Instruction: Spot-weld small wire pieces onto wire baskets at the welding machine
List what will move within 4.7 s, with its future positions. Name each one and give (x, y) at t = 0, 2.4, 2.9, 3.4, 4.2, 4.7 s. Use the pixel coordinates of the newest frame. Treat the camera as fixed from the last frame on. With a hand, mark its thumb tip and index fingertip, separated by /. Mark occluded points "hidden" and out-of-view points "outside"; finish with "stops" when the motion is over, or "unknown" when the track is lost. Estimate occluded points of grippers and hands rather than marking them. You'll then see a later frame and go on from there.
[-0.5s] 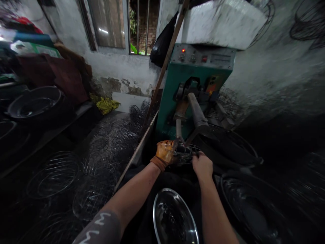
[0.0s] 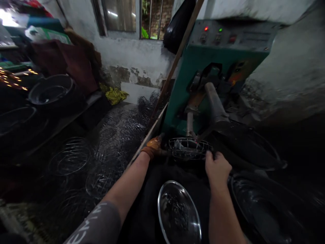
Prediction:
round wire basket: hidden outside (58, 236) (56, 229) (70, 204) (58, 199)
left hand: (169, 155)/(164, 133) (46, 221)/(38, 207) unknown

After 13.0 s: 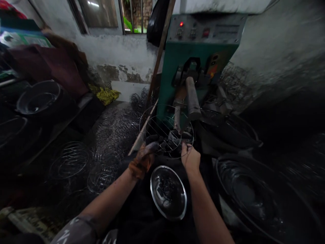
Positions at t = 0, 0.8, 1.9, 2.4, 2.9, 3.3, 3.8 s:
left hand: (150, 144)/(153, 139) (155, 136)/(159, 134) unknown
right hand: (184, 145)/(183, 148) (186, 134)/(186, 137) (182, 149)/(179, 152) (184, 149)/(183, 151) (172, 159)/(169, 162) (186, 149)/(184, 152) (188, 143)/(187, 145)

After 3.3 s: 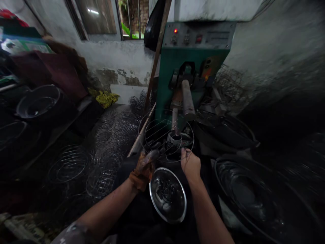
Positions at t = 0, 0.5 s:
right hand: (183, 149)/(182, 153) (186, 143)/(185, 146)

